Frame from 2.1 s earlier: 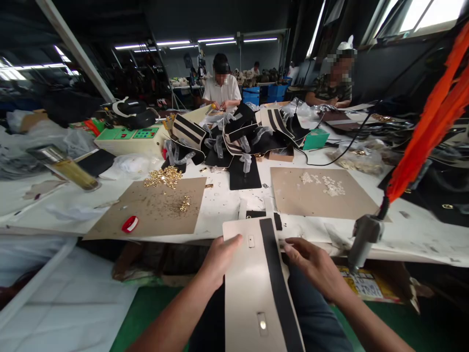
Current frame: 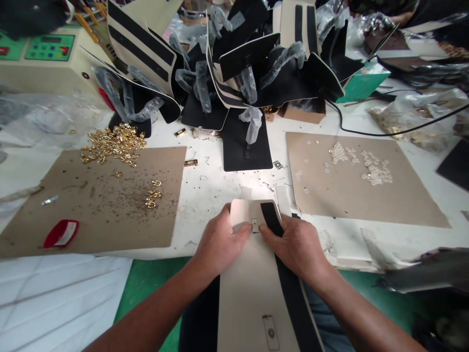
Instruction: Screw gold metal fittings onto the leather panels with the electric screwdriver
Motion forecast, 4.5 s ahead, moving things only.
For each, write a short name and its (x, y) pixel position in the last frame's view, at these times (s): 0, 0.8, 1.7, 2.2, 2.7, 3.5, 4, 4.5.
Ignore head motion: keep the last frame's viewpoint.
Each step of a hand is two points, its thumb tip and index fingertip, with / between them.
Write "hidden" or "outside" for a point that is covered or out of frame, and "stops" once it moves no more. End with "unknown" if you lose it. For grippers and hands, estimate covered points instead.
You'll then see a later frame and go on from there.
beige and black leather panel with one stripe: (260, 282) (262, 268) (263, 257) (258, 276) (262, 292) (249, 248) hidden hidden
left hand: (248, 224)/(243, 208) (253, 226)/(253, 222) (252, 224)/(252, 220) (251, 228)/(253, 224) (254, 233)/(254, 228) (258, 242)/(251, 229) (264, 238)/(252, 225) (262, 246)/(251, 232)
right hand: (264, 224)/(273, 234) (280, 217)/(282, 206) (349, 176)/(353, 177) unknown

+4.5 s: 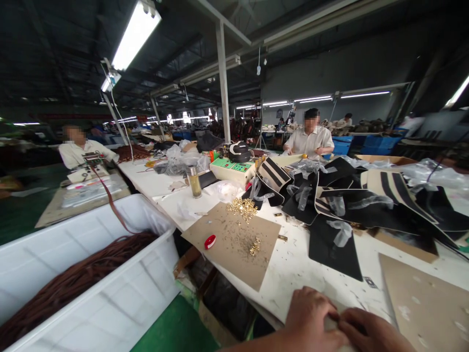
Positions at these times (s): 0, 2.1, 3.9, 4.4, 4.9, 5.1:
grey electric screwdriver: hidden hidden (383, 282) (444, 311) outside outside
left hand: (355, 348)/(341, 323) (339, 314)/(340, 309) (347, 323)/(349, 318) (345, 319)/(346, 317) (344, 320)/(347, 314) (343, 314)/(346, 314)

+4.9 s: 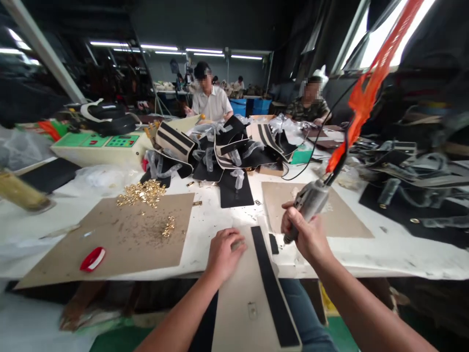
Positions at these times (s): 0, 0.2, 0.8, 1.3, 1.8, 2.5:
beige and black leather panel with one stripe: (249, 286) (248, 280) (251, 281) (249, 312) (238, 311) (296, 345)
grey electric screwdriver: (306, 207) (325, 243) (365, 271) stops
left hand: (245, 245)/(246, 240) (243, 242)/(245, 240) (243, 249)/(244, 240) (229, 275)/(227, 262) (221, 291)/(219, 280) (258, 271)/(256, 255)
right hand: (288, 210)/(282, 211) (317, 247)/(321, 251) (310, 292)/(296, 287) (261, 313)/(250, 308) outside/(220, 329) (363, 321)/(341, 306)

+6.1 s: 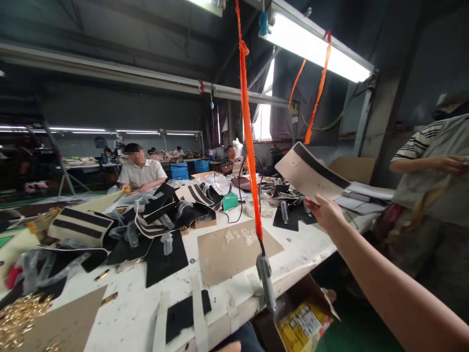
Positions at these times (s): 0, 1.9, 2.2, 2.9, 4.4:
beige and black leather panel with two stripes: (166, 258) outside outside outside outside

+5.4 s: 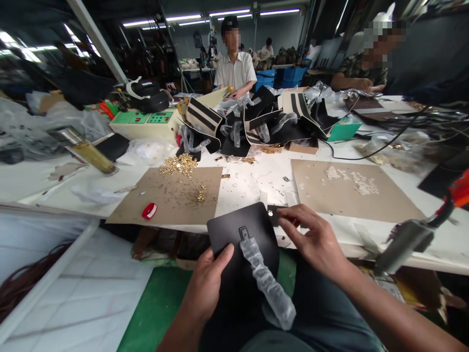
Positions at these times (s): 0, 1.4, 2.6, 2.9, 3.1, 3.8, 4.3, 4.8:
beige and black leather panel with two stripes: (249, 272) (279, 271) (276, 253) (277, 252) (277, 251) (275, 256) (272, 246) (276, 236)
left hand: (233, 245)/(236, 235) (271, 236)/(271, 234) (265, 208)/(265, 212) (266, 208)/(266, 210) (265, 208)/(265, 210) (264, 210)/(259, 199) (268, 211)/(271, 207) (270, 210)/(267, 205)
right hand: (279, 223)/(273, 216) (280, 232)/(278, 230) (276, 208)/(281, 215) (276, 209)/(281, 215) (275, 208)/(280, 214) (275, 208)/(280, 212) (275, 207)/(276, 207) (346, 187)/(347, 184)

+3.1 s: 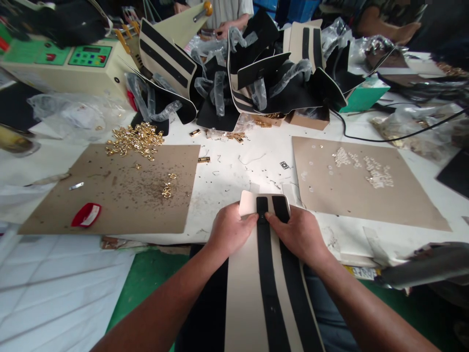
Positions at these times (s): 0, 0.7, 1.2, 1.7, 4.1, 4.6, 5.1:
beige and black leather panel with two stripes: (270, 280) (267, 282) (262, 267) (269, 253) hidden hidden (269, 325)
left hand: (256, 215)/(256, 216) (254, 216)/(248, 199) (260, 219)/(264, 214) (264, 219)/(259, 209) unknown
right hand: (269, 213)/(275, 220) (269, 213)/(275, 216) (270, 213)/(270, 210) (363, 185)/(364, 179) outside unknown

